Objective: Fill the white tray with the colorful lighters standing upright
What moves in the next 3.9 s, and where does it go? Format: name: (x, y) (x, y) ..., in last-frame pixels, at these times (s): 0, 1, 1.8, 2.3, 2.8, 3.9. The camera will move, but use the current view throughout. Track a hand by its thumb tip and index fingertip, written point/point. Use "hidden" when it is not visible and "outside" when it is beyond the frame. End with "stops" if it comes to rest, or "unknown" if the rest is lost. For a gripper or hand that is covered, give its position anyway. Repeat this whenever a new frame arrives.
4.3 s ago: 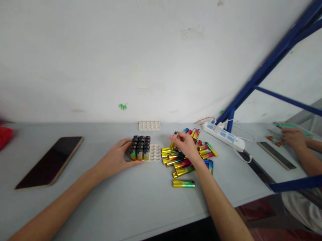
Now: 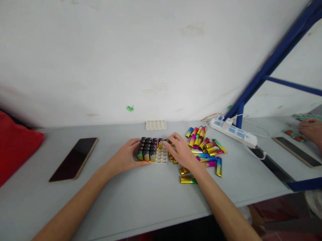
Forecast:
blue and gold lighter: hidden hidden (179, 143) (178, 138) (179, 139) (165, 148)
right hand: (164, 139)/(167, 147) (164, 146)/(169, 150) (180, 145)/(178, 144) (173, 130)/(176, 140) (170, 134)/(180, 145) (159, 151)/(164, 154)

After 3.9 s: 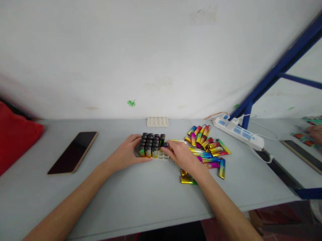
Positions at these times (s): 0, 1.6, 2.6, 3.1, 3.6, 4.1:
magenta and gold lighter: hidden (180, 141) (168, 147) (163, 150) stops
right hand: (159, 149)/(164, 152) (175, 128)/(181, 145) (162, 146)/(171, 149) (155, 152)/(163, 152) (184, 128)/(185, 123) (182, 133)/(186, 126)

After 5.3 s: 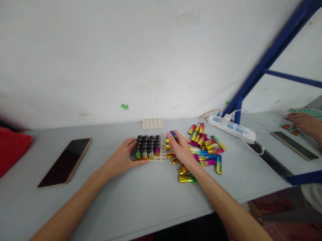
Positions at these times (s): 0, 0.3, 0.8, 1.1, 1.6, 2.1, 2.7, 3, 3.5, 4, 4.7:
blue and gold lighter: (179, 137) (177, 138) (168, 137) (161, 153) (158, 152) (159, 153) (155, 156) stops
red and gold lighter: (192, 129) (192, 129) (192, 129) (192, 129) (192, 129) (192, 129) (192, 129) (195, 126) (179, 123) (169, 136) (167, 138)

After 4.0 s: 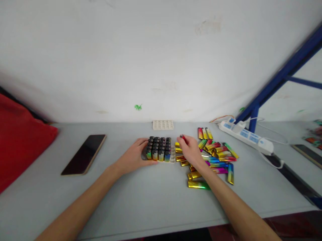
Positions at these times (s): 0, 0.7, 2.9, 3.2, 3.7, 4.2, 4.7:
red and gold lighter: (182, 139) (180, 140) (176, 142) stops
silver and gold lighter: (208, 133) (208, 133) hidden (189, 135) (185, 135) (178, 144) (173, 147)

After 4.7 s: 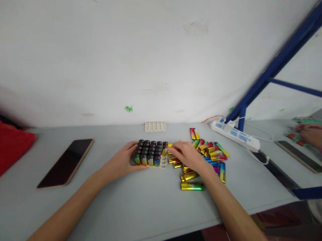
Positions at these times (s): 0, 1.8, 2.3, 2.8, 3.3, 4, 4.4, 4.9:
red and gold lighter: (192, 133) hidden (183, 140) (172, 149) (164, 154) stops
silver and gold lighter: hidden (195, 134) (195, 134) (195, 134) (195, 134) (193, 131) (186, 131) (179, 139)

